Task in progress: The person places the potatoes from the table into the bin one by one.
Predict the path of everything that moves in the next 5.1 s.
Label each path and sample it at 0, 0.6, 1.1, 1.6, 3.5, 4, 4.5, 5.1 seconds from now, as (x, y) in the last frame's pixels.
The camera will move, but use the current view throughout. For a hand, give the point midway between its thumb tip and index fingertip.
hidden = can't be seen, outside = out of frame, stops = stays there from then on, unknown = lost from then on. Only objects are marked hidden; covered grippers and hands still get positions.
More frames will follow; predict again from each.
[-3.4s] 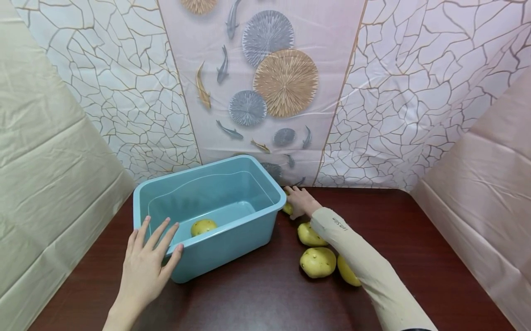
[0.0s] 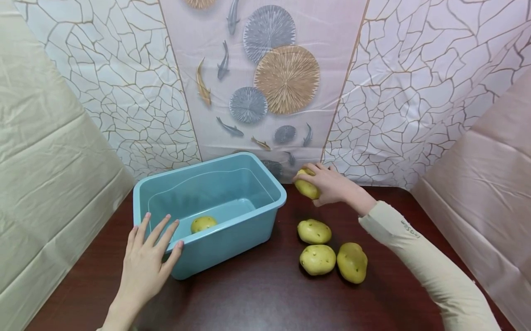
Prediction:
yellow potato: (307, 184) (305, 181) (300, 179) (284, 177) (239, 185) (241, 214) stops
right hand: (308, 191) (304, 188) (299, 186) (284, 186) (242, 191) (241, 191) (248, 189) (254, 188)

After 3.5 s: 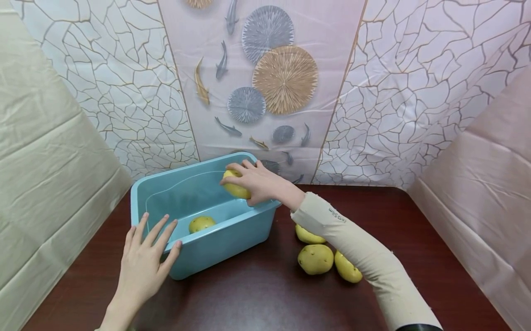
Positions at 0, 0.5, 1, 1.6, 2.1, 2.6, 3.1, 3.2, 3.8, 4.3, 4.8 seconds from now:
yellow potato: (238, 185) (240, 213) stops
right hand: (240, 191) (240, 191) (246, 189) (252, 188) (260, 191) (267, 195) (276, 201) (277, 203) (286, 214) (292, 220) (296, 227)

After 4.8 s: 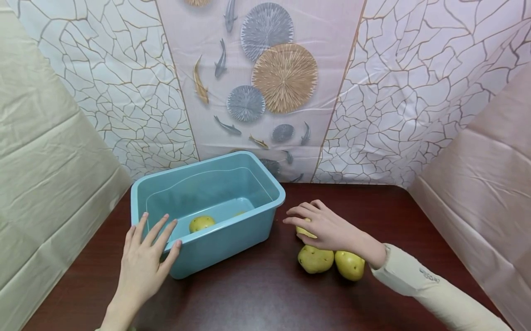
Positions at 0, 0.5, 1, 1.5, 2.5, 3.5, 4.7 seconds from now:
right hand: (296, 227) (303, 235) (308, 243) (311, 251) (311, 265) stops

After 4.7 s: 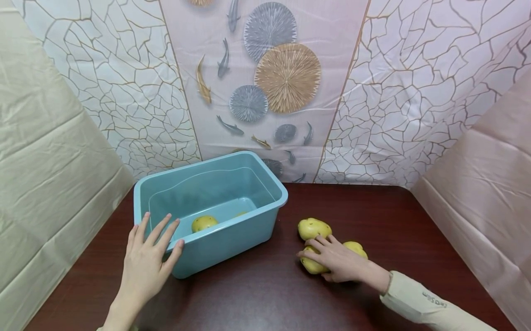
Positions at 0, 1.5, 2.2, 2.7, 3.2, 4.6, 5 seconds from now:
yellow potato: (316, 259) (315, 253) (316, 246) (316, 239) (315, 233) (299, 210) (293, 204)
right hand: (314, 263) (314, 257) (316, 249) (317, 242) (316, 235) (300, 214) (294, 208)

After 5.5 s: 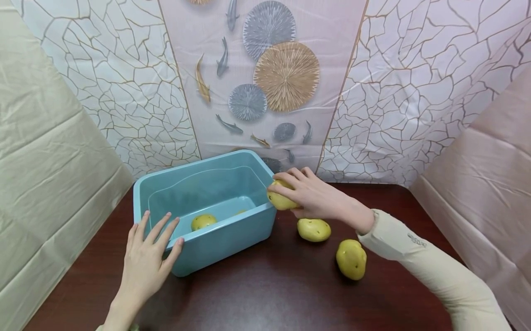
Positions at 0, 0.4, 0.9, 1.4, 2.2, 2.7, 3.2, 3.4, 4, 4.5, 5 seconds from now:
yellow potato: (284, 195) (275, 189) (264, 183) (254, 178) (243, 173) (238, 178) (238, 182) (238, 184) (227, 211) stops
right hand: (285, 200) (277, 193) (264, 187) (256, 182) (244, 178) (239, 183) (240, 186) (240, 188) (243, 183) (250, 183) (261, 180)

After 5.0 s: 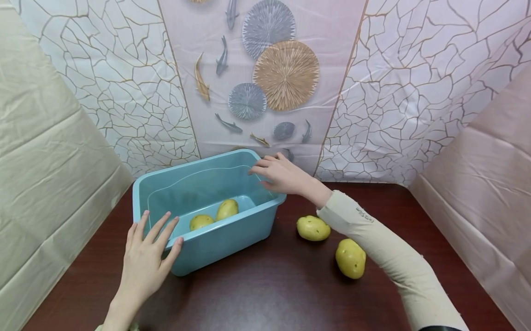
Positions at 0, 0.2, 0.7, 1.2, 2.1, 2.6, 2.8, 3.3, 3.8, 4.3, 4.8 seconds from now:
right hand: (261, 179) (266, 179) (274, 180) (279, 184) (290, 194) (295, 202) (297, 206) (302, 216) (308, 221) (310, 224) (311, 225)

